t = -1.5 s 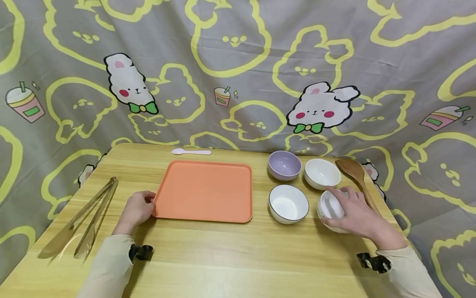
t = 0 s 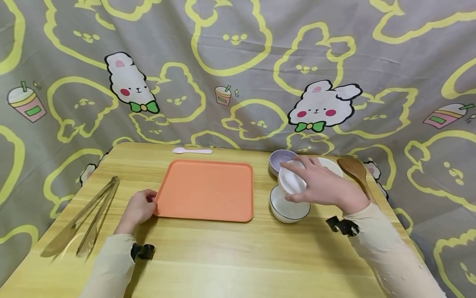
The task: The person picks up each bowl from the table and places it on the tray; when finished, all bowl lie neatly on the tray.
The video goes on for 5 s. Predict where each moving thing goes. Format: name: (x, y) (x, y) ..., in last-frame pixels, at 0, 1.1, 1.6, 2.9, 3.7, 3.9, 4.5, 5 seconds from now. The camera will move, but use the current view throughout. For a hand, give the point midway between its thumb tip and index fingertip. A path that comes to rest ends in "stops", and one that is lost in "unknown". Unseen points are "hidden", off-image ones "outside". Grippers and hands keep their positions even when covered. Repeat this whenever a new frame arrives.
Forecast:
white bowl with pink pattern: (299, 180) (242, 175) (219, 171) (185, 164) stops
right hand: (285, 181) (229, 175) (206, 173) (169, 165) (167, 165) (172, 164) (188, 163) (200, 166)

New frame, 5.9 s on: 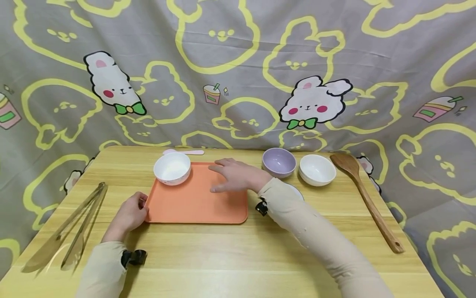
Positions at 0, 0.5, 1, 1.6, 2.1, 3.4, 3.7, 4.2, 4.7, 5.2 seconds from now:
white bowl with dark rim: (286, 200) (286, 200) (286, 200) (286, 200) (286, 200) (282, 201) (278, 199) (263, 189) (244, 179) (235, 173)
right hand: (208, 179) (221, 184) (229, 187) (245, 190) (258, 196) (269, 202) (265, 198) (250, 189) (232, 180) (222, 171)

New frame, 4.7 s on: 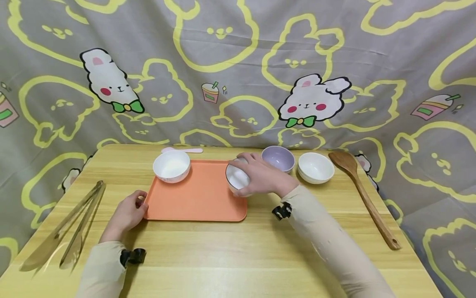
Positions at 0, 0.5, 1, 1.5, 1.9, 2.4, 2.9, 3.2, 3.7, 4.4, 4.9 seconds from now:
white bowl with dark rim: (243, 178) (234, 172) (229, 167) stops
right hand: (231, 179) (221, 170) (217, 165) (216, 163) (216, 160) (223, 161) (229, 165) (232, 169) (241, 173) (253, 185) (267, 191)

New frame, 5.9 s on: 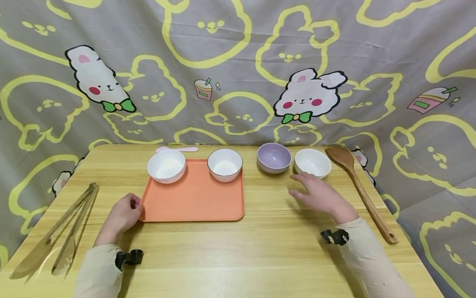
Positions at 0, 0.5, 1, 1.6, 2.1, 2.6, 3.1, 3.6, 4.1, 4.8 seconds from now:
cream white bowl: (312, 164) (312, 164) (312, 164) (312, 165) (312, 170) (313, 177) (309, 184) (305, 189) (290, 195) (256, 195)
right hand: (291, 184) (304, 169) (302, 161) (298, 158) (299, 164) (300, 173) (295, 181) (290, 188) (273, 199) (239, 201)

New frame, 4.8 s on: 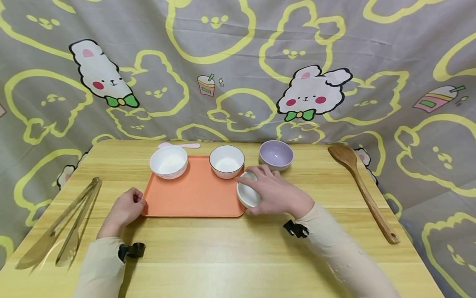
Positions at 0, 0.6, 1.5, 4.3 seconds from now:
cream white bowl: (258, 192) (224, 192) (172, 192) (159, 194)
right hand: (240, 198) (207, 198) (154, 200) (198, 200)

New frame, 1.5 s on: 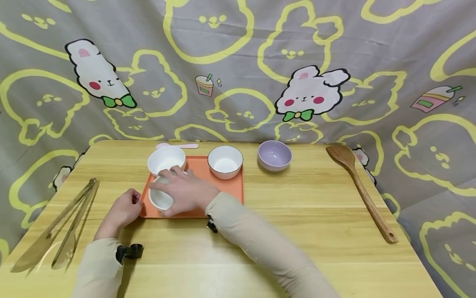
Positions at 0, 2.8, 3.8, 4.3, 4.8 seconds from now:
cream white bowl: (170, 193) (157, 195) stops
right hand: (152, 201) (196, 201) (233, 201) (259, 194) (275, 174)

